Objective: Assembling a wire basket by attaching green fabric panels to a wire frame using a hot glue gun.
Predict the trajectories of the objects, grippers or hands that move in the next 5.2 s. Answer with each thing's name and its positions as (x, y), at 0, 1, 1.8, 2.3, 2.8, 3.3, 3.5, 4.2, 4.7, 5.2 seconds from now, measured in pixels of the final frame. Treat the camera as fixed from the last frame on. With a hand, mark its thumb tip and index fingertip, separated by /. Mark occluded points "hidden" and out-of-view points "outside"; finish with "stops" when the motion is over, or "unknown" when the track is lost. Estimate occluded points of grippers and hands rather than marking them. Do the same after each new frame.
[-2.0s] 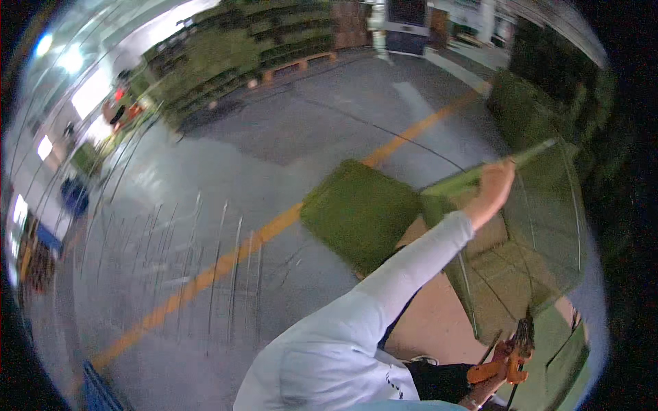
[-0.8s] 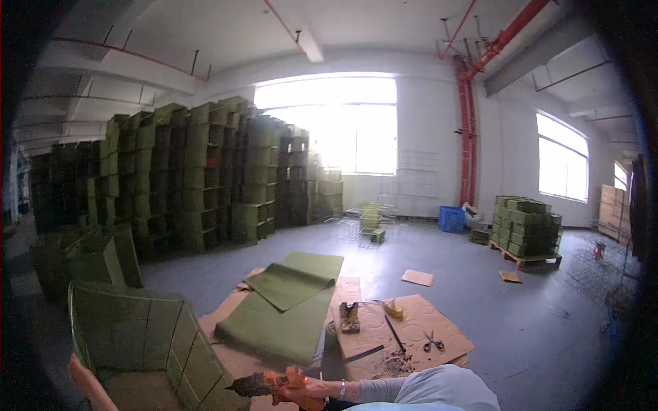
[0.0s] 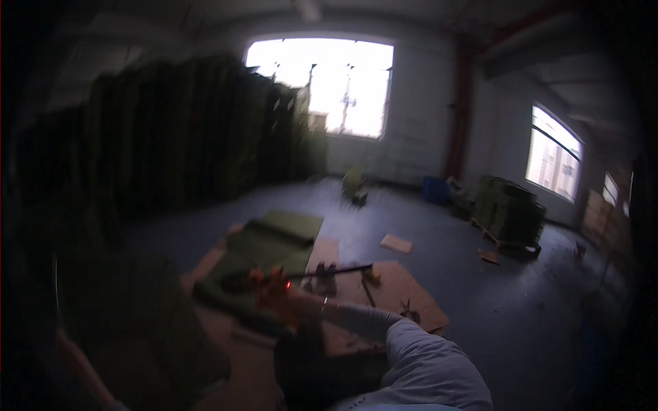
wire basket lined with green fabric: (134, 334) (175, 388) (185, 403) (185, 405) (184, 406) (184, 406) (184, 408) (187, 407) (162, 381) (149, 363)
orange hot glue gun: (264, 284) (279, 386) (286, 383) (293, 385) (285, 384) (284, 384) (284, 384) (283, 395) hidden hidden
left hand: (55, 281)/(50, 273) (83, 376)/(73, 374) unknown
right hand: (268, 287)/(260, 279) (295, 396)/(283, 392) (303, 389)/(291, 389) (307, 391)/(300, 388) (300, 388)/(290, 390) (300, 388)/(292, 394) (299, 388)/(291, 393) (302, 400)/(291, 404) unknown

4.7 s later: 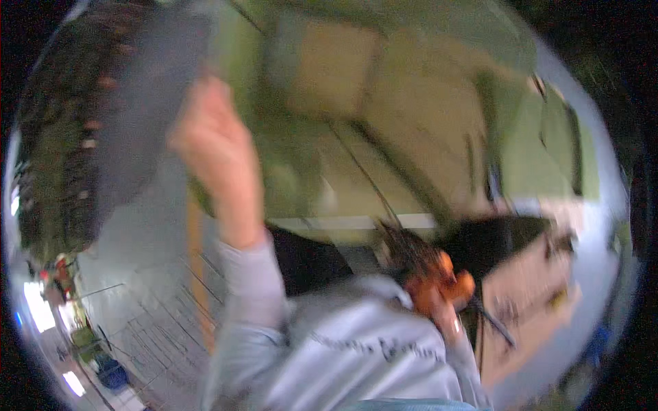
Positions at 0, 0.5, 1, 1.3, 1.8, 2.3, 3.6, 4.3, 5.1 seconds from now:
wire basket lined with green fabric: (360, 113) (373, 81) (350, 90) (346, 103) (352, 122) (365, 154) (361, 158) (361, 157) (363, 153)
orange hot glue gun: hidden hidden hidden hidden hidden (420, 261) (392, 263) (392, 265) (418, 267)
left hand: (221, 86)/(223, 95) (251, 97)/(237, 68) (249, 97)/(230, 64) (257, 101)/(227, 63) (221, 80)/(224, 89) (233, 77)/(228, 69) (245, 69)/(227, 65) (247, 62)/(227, 56) (247, 52)/(224, 46)

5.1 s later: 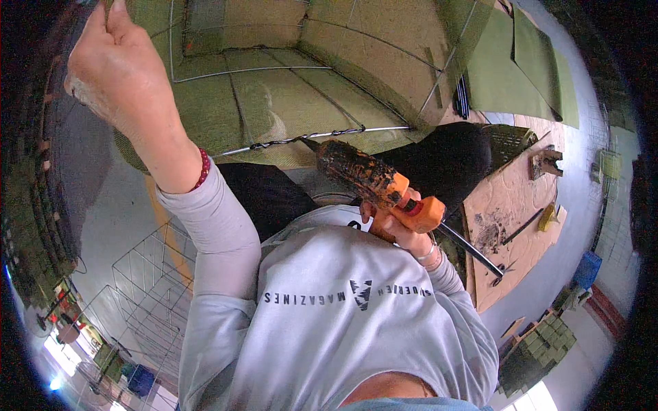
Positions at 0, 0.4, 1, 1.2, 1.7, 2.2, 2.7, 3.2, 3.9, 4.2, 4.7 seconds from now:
orange hot glue gun: (382, 187) (396, 184) (390, 188) (396, 186) (401, 184) (387, 188) (413, 186) (416, 183) (433, 181) stops
left hand: (122, 4)/(103, 11) (114, 9)/(103, 12) (109, 12)/(94, 17) (110, 12)/(95, 20) (106, 15)/(89, 24) (105, 18)/(88, 25) (104, 19)/(87, 28) (104, 19)/(90, 26) (101, 15)/(85, 24) stops
right hand: (375, 225)/(375, 211) (389, 220)/(385, 204) (387, 223)/(375, 202) (388, 218)/(380, 198) (397, 217)/(384, 196) (380, 221)/(371, 205) (408, 214)/(395, 193) (407, 207)/(397, 189) (424, 198)/(417, 184) stops

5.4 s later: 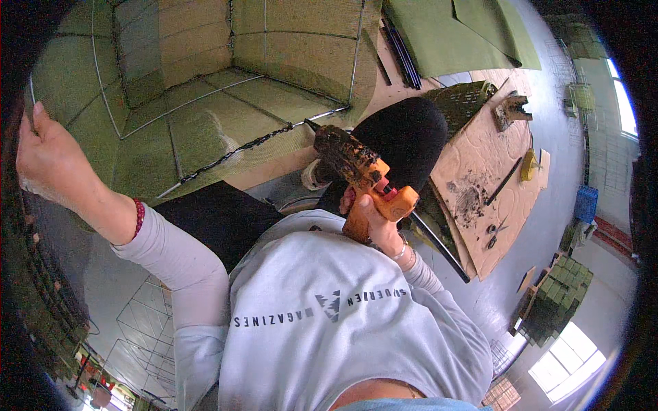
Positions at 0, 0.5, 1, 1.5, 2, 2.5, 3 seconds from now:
orange hot glue gun: (366, 171) (380, 165) (381, 164) (366, 170) (385, 159) (397, 155) (392, 156)
right hand: (361, 197)/(352, 183) (373, 185)/(365, 175) (376, 184)/(363, 176) (358, 192)/(350, 183) (381, 176)/(370, 168) (386, 168)/(381, 168) (384, 174)/(380, 171)

